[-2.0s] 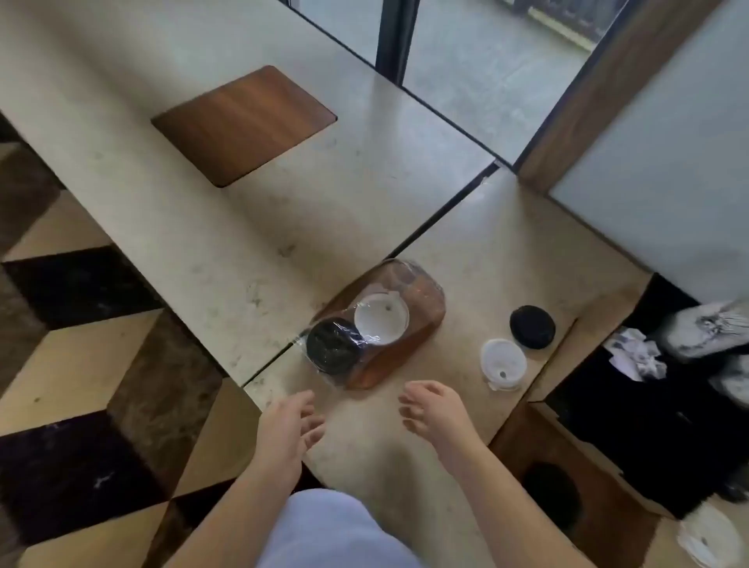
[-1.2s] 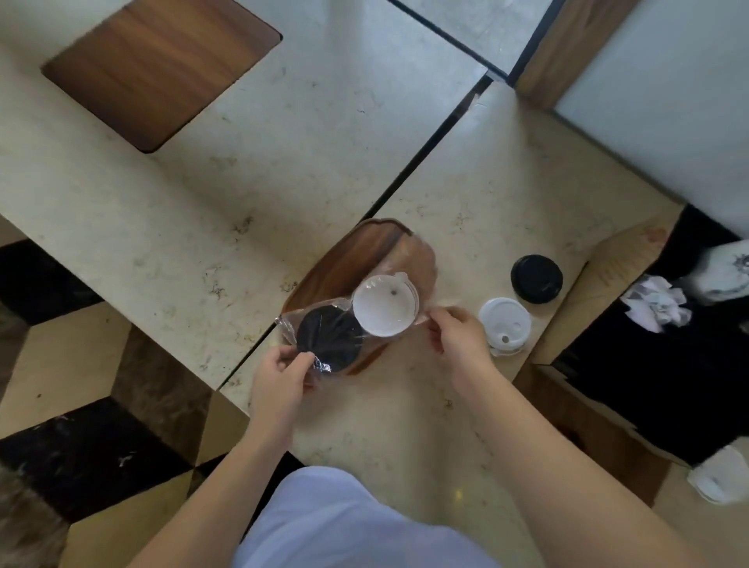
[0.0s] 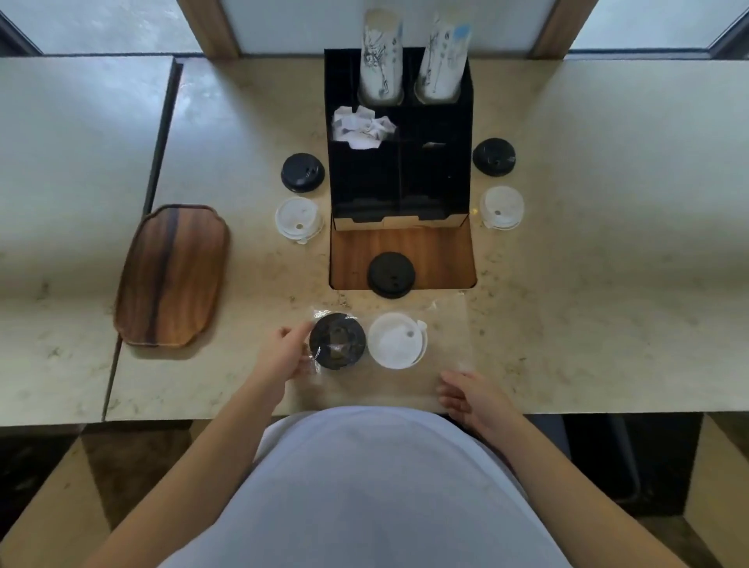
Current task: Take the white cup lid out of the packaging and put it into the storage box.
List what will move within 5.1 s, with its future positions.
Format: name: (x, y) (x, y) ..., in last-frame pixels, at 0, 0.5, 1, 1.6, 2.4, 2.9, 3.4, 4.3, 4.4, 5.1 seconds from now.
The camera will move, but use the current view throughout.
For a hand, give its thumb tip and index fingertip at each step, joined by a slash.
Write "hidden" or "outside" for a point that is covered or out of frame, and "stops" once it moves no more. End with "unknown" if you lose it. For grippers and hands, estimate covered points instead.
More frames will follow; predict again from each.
clear plastic bag: (392, 342) (412, 338) (409, 341) (417, 340) (414, 338) (414, 339) (404, 341) (398, 344) (398, 344) (421, 338)
stack of white cup lids: (397, 341) (405, 342) (405, 341) (402, 341) (401, 340) (396, 340) (396, 340) (398, 344) (408, 342) (454, 195)
stack of black cup lids: (337, 341) (331, 335) (334, 337) (333, 337) (331, 337) (326, 332) (345, 340) (348, 340) (351, 340) (355, 333)
left hand: (314, 324)/(305, 338) (401, 370)/(399, 312) (405, 367)/(402, 308) (402, 367)/(401, 307) (399, 365)/(400, 306) (389, 376)/(385, 294) (340, 358)/(348, 306) (341, 356)/(350, 306) (342, 356)/(351, 306) (348, 354)/(356, 301)
right hand: (441, 375)/(441, 381) (452, 345)/(462, 350) (445, 340)/(455, 354) (475, 336)/(488, 343) (489, 320)/(496, 323) (473, 334)/(468, 328) (451, 343)/(440, 343) (412, 332)/(417, 344) (422, 332)/(422, 341) (463, 218)/(472, 195)

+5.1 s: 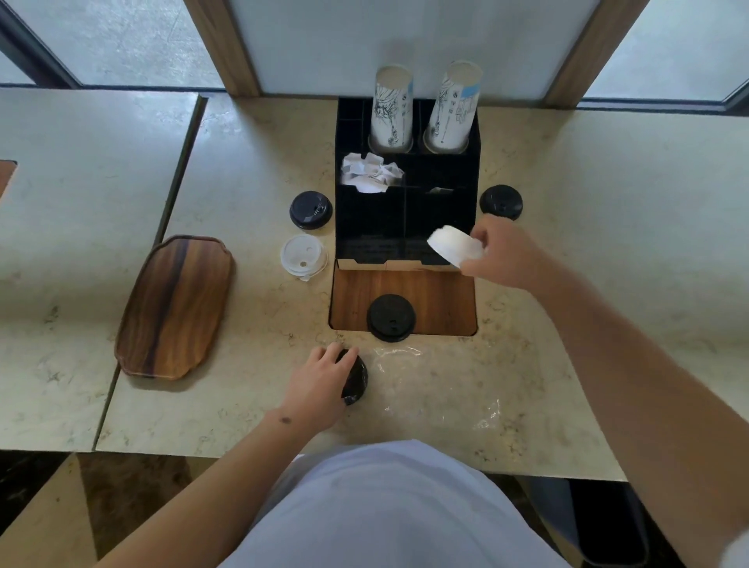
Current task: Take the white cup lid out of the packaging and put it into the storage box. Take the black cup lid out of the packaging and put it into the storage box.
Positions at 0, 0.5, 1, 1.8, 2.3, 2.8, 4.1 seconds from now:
stack of white cup lids: (455, 246) (431, 234) stops
stack of black cup lids: (350, 376) (352, 370) (353, 369) (351, 376) (364, 381) (364, 380) (381, 383)
left hand: (342, 397)/(353, 343) (345, 393)/(355, 338) (348, 393)/(355, 337) (337, 388)/(326, 381) (340, 394)/(337, 388) (334, 392)/(335, 386) (349, 385)/(350, 390)
right hand: (464, 270)/(474, 247) (433, 259)/(439, 226) (444, 267)/(448, 255) (476, 381)/(465, 386) (428, 378)/(420, 390) (429, 401)/(412, 398) (411, 391)/(408, 388)

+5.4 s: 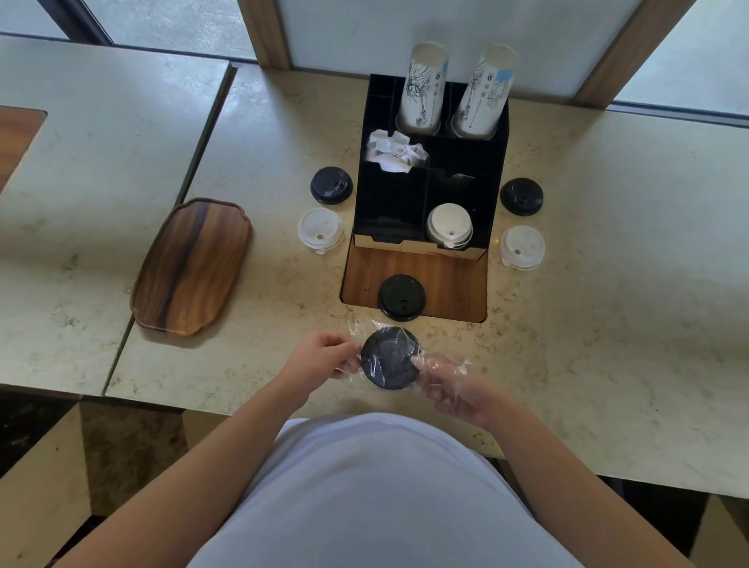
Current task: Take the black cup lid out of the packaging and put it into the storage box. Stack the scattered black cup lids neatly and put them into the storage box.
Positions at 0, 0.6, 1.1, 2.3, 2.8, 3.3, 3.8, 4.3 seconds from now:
clear plastic bag: (410, 363) (399, 362) (383, 335) (414, 354) (400, 352) (410, 327) (409, 314) (351, 310)
stack of black cup lids: (391, 357) (408, 367) (474, 289) (385, 217) (392, 216) stops
left hand: (358, 345)/(361, 355) (331, 345)/(331, 351) (300, 339)/(302, 340) (333, 318)/(333, 320) (337, 313)/(332, 328) (343, 315)/(351, 311) (366, 283)/(375, 274) (277, 248)/(275, 239)
right hand: (410, 365)/(406, 366) (422, 375)/(423, 375) (480, 294)/(480, 299) (398, 229)/(397, 210) (469, 336)/(480, 333) (467, 330)/(495, 325) (386, 270)/(392, 255) (356, 302)/(359, 298)

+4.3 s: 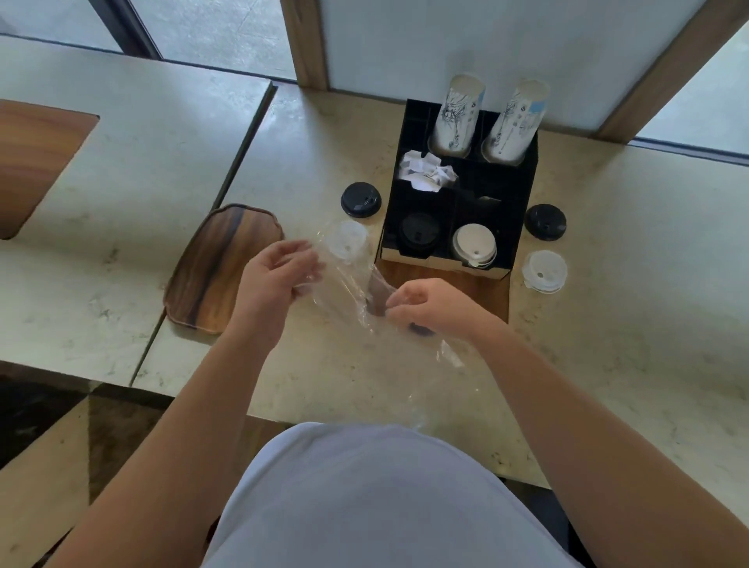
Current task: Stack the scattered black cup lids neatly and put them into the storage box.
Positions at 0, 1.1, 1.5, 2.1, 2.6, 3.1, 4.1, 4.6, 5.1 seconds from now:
clear plastic bag: (380, 319) (280, 337) (271, 328) stops
black cup lid: (422, 311) (422, 311) (422, 311) (422, 311) (427, 306) (444, 288) (458, 243) (450, 262) (429, 287)
black cup lid: (545, 221) (545, 221) (545, 221) (545, 221) (545, 221) (545, 221) (539, 216) (506, 228) (463, 274)
left hand: (317, 254)/(313, 246) (244, 371)/(243, 380) (233, 341)/(206, 328) (395, 317)/(380, 305) (418, 301)/(402, 300) (438, 252)/(451, 263) (448, 214)/(465, 215) (442, 230)/(468, 234) (444, 256)/(465, 260)
right hand: (384, 311)/(386, 308) (306, 328)/(308, 324) (337, 322)/(343, 324) (448, 312)/(451, 300) (446, 304)/(446, 297) (469, 284)/(459, 284) (530, 226)/(550, 202) (498, 238)/(513, 208) (453, 284)/(473, 239)

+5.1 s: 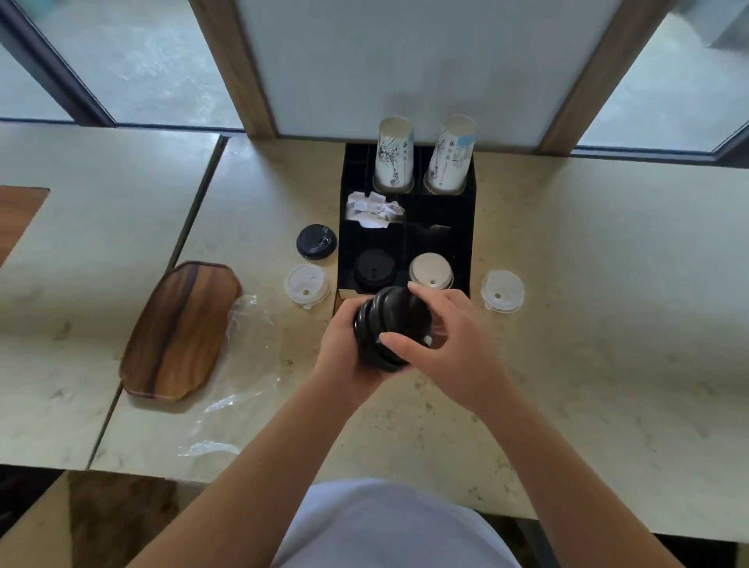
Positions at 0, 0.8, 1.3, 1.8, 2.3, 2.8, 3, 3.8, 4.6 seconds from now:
black cup lid: (372, 335) (343, 345) (318, 355) (287, 339) (271, 296) (263, 303) (267, 312) (311, 368) (352, 342)
black cup lid: (401, 321) (355, 339) (319, 346) (288, 329) (272, 287) (266, 294) (267, 305) (314, 362) (364, 340)
black cup lid: (316, 241) (316, 241) (316, 241) (316, 241) (311, 244) (279, 221) (271, 266) (325, 354) (382, 335)
left hand: (381, 305)/(407, 302) (329, 302)/(373, 310) (296, 321)/(343, 317) (268, 301)/(317, 304) (257, 271)/(281, 264) (245, 277)/(272, 268) (249, 280)/(283, 271) (298, 325)/(351, 339) (350, 318)/(397, 321)
right hand: (387, 336)/(409, 283) (324, 368)/(357, 301) (301, 374)/(326, 315) (272, 351)/(287, 305) (320, 243)/(306, 227) (267, 240)/(279, 207) (236, 279)/(265, 246) (279, 384)/(325, 329) (343, 366)/(357, 295)

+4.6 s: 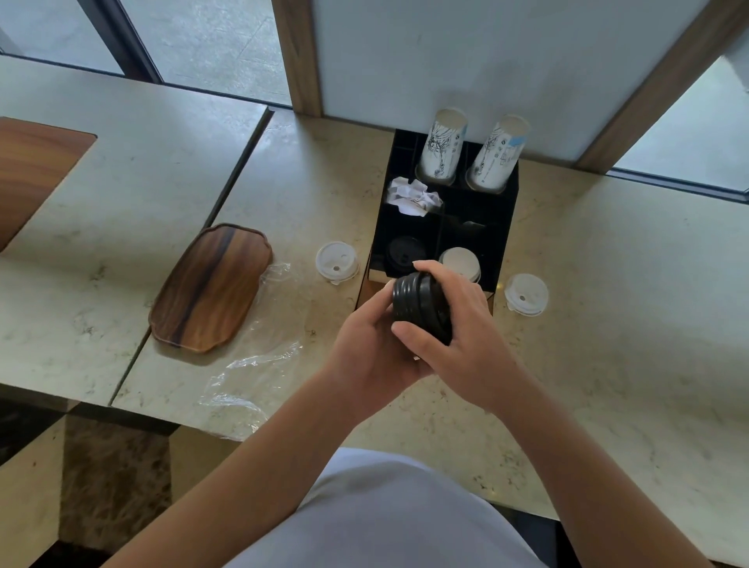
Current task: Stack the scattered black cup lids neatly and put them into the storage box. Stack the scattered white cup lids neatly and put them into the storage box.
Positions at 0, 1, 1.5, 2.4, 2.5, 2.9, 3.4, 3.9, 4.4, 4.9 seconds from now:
black cup lid: (405, 307) (406, 284) (416, 263) (399, 250) (396, 253) (395, 256) (391, 257) (401, 254) stops
black cup lid: (417, 307) (407, 279) (417, 259) (400, 248) (397, 251) (396, 254) (392, 255) (402, 251) stops
black cup lid: (431, 307) (408, 273) (417, 255) (401, 245) (398, 249) (397, 251) (393, 252) (402, 248) stops
white cup lid: (336, 261) (336, 261) (336, 261) (336, 261) (336, 261) (336, 261) (338, 262) (341, 268) (347, 278) (422, 307)
left hand: (404, 286)/(445, 297) (402, 260)/(414, 264) (400, 260)/(388, 259) (384, 241)/(393, 243) (380, 247)/(384, 251) (342, 262)/(348, 257) (354, 269)/(337, 241) (350, 277)/(328, 241) (359, 286)/(331, 256) (447, 297)/(423, 266)
right hand: (402, 324)/(415, 265) (420, 268)/(411, 280) (428, 245)/(432, 237) (411, 273)/(402, 229) (406, 271)/(402, 230) (400, 273)/(394, 228) (398, 272)/(391, 231) (401, 254)/(417, 223) (405, 303)/(408, 298) (437, 298)/(428, 297)

